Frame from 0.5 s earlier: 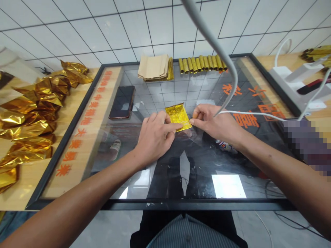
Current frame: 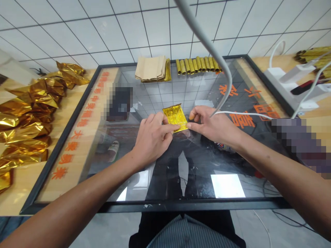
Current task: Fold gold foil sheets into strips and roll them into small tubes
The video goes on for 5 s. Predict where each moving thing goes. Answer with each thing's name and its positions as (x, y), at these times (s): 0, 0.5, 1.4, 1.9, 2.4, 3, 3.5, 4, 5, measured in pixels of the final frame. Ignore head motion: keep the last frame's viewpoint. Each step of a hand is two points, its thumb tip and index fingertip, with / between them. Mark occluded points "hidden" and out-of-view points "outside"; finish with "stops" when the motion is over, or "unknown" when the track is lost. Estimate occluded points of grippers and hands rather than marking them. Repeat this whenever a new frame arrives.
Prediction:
left hand: (168, 130)/(178, 128) (169, 129)/(178, 129) (162, 129)/(173, 127) (172, 144)/(176, 134) (176, 141)/(177, 133) (179, 142)/(180, 132) (179, 142)/(180, 132) (179, 142)/(180, 131) (168, 147)/(174, 136)
right hand: (190, 125)/(194, 122) (187, 119)/(192, 122) (192, 129)/(177, 127) (190, 133)/(175, 133) (195, 130)/(179, 131) (204, 123)/(184, 119) (200, 124)/(186, 122) (194, 127)/(188, 129) (194, 131)/(179, 130)

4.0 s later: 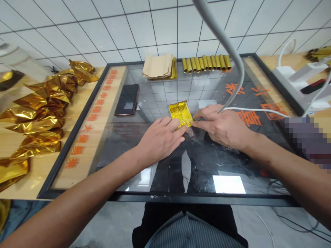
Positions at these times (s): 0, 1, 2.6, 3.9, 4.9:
small gold foil sheet: (180, 114) (180, 115) (183, 121) (184, 123) (185, 123)
left hand: (184, 139)/(185, 129) (173, 143)/(178, 133) (173, 124)/(177, 122) (172, 128)/(180, 123) (178, 144)/(182, 123)
right hand: (199, 124)/(192, 126) (198, 128)/(183, 127) unknown

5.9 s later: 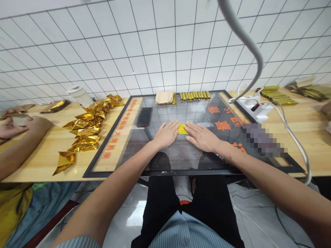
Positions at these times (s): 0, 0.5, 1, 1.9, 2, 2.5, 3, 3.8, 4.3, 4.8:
left hand: (177, 131)/(180, 124) (177, 130)/(177, 123) (176, 127)/(178, 123) (178, 130)/(180, 124) (177, 130)/(179, 124) (178, 130)/(179, 123) (178, 133)/(180, 125) (178, 135)/(177, 137) stops
right hand: (186, 138)/(184, 128) (186, 138)/(184, 128) (186, 138)/(185, 127) (187, 138)/(184, 128) (187, 138)/(184, 128) (188, 137)/(184, 127) (190, 136)/(185, 127) (191, 132)/(188, 134) (190, 132)/(188, 133) (194, 127)/(191, 127)

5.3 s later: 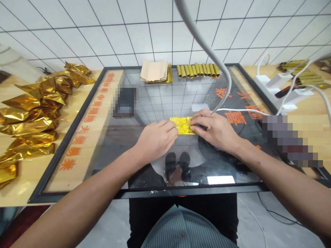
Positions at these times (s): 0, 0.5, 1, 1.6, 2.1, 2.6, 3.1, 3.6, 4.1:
right hand: (193, 126)/(190, 126) (195, 133)/(191, 133) unknown

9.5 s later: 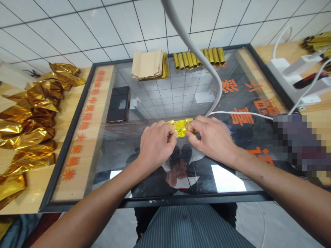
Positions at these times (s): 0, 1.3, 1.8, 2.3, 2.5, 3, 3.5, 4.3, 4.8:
left hand: (171, 134)/(170, 139) (166, 135)/(166, 135) (165, 134)/(169, 137) (176, 141)/(178, 140) (179, 139)/(176, 142) (178, 136)/(177, 140) (180, 135)/(177, 138) (171, 133)/(171, 137) (171, 131)/(170, 137)

